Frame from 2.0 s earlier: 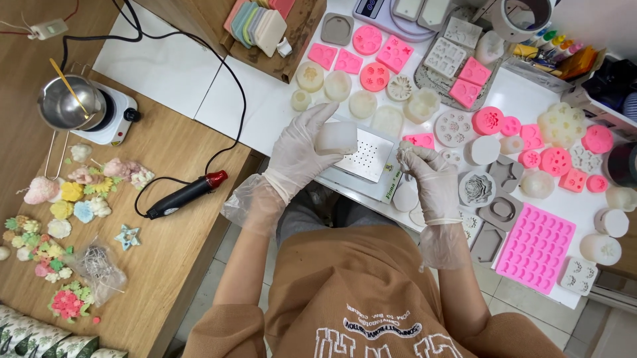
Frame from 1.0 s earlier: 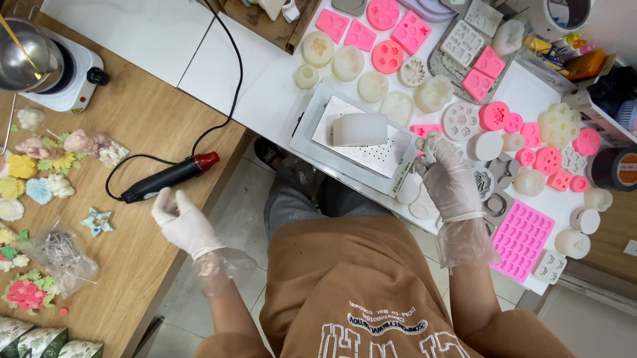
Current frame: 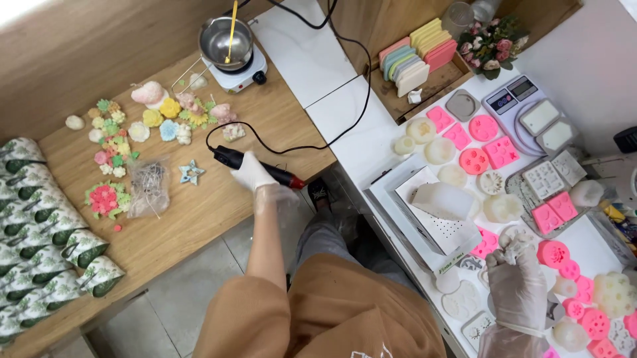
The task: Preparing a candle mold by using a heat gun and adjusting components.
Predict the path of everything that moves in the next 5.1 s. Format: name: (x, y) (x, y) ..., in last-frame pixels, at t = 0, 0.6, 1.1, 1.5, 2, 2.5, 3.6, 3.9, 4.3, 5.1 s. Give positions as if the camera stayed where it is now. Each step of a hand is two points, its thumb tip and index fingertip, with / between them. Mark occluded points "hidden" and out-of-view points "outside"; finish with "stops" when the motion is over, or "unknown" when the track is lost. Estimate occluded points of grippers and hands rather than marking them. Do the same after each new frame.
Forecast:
black heat gun with red nozzle: (255, 167) (418, 113) (561, 122) (618, 153) (582, 142) (597, 145) (611, 135) (623, 130) (623, 139) (610, 135)
crumpled wiping tissue: (508, 251) (498, 240) (504, 243) (504, 244) (505, 243) (507, 241) (507, 243) (504, 242) (507, 246) (505, 250)
left hand: (250, 153)/(238, 159) (355, 78)/(372, 64) (511, 76)/(511, 67) (516, 123)/(526, 104) (496, 108)/(513, 102) (515, 116)/(519, 96) (541, 104)/(537, 92) (578, 100)/(559, 56) (599, 107)/(587, 87) (581, 103)/(570, 97)

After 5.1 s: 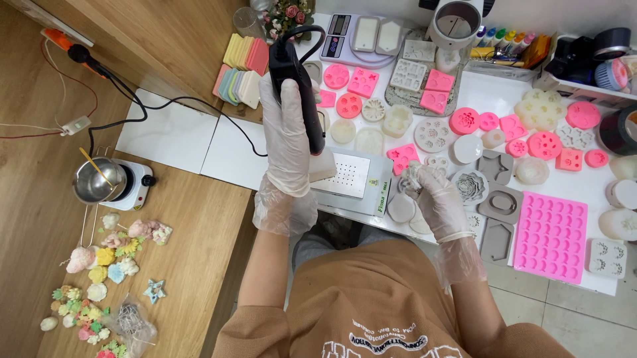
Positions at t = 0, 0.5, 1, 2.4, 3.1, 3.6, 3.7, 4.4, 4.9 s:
black heat gun with red nozzle: (299, 96) (289, 103) (288, 106) (286, 108) (256, 119) (227, 147) (219, 157) (210, 193) (192, 203)
left hand: (287, 80)/(296, 72) (282, 83)/(287, 69) (288, 85)/(297, 78) (291, 89)/(299, 79) (246, 107)/(251, 77) (209, 145)/(240, 126) (200, 156)/(231, 134) (178, 210)/(206, 177) (165, 224)/(182, 192)

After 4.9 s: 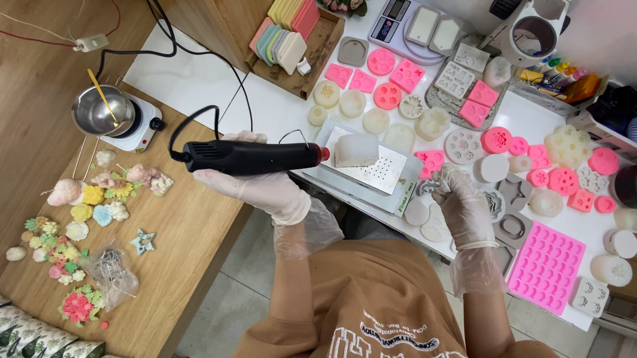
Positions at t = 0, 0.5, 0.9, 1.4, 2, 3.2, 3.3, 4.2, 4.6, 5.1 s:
black heat gun with red nozzle: (255, 157) (203, 195) (196, 200) (199, 207) (206, 212) stops
crumpled wiping tissue: (434, 184) (430, 188) (418, 177) (413, 168) (376, 146) (394, 136) (385, 132) (378, 158) (391, 154) (369, 147)
left hand: (203, 174)/(220, 142) (231, 237)/(210, 203) (164, 241)/(184, 233) (179, 238)/(199, 234) (371, 165)/(363, 139) (374, 163)/(364, 140) stops
right hand: (453, 172)/(445, 167) (444, 173)/(439, 173) (428, 169)/(422, 166) (417, 162)/(412, 159) (375, 151)/(373, 140) (388, 140)/(389, 130) (381, 140)/(384, 129) (379, 168)/(376, 157) (387, 166)/(384, 152) (370, 152)/(369, 143)

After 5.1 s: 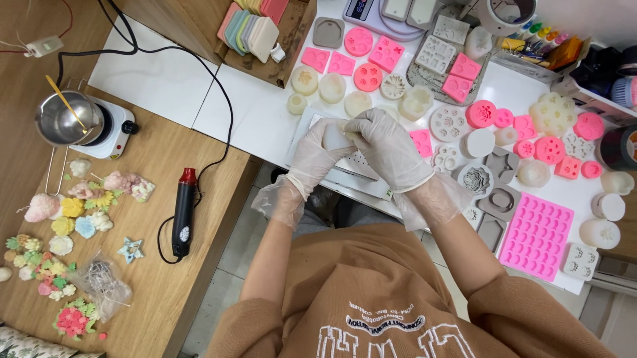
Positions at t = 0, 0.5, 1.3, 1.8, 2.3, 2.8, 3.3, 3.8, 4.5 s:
crumpled wiping tissue: (349, 132) (351, 149) (355, 141) (350, 154) (350, 134) (356, 171) (356, 145) (372, 177) (399, 164)
left hand: (356, 149)/(348, 128) (356, 150)/(350, 128) (359, 151)/(354, 129) (356, 146)/(355, 127) (369, 149)/(363, 127) (365, 151)/(354, 125) (363, 156)/(355, 128) (358, 139)/(344, 117) (346, 129)/(318, 130)
right hand: (351, 138)/(349, 129) (356, 159)/(352, 150) (353, 143)/(352, 135) (354, 164)/(349, 156) (356, 140)/(352, 131) (362, 173)/(359, 166) (357, 150)/(354, 141) (375, 185)/(370, 181) (405, 169)/(399, 163)

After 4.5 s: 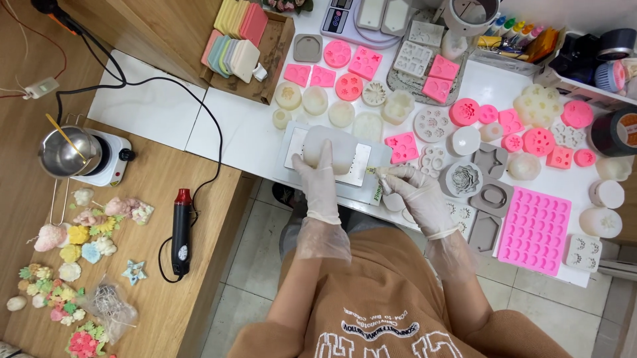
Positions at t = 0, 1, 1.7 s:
black heat gun with red nozzle: (181, 232) (181, 232) (171, 246)
large translucent silicone mold: (330, 149) (340, 170) (340, 170)
crumpled wiping tissue: (382, 174) (389, 178) (414, 182)
left hand: (329, 144)/(304, 146) (229, 236)/(220, 236) (166, 263)/(190, 250)
right hand: (388, 178)/(382, 173) (424, 172)/(409, 168) (432, 174)/(431, 172)

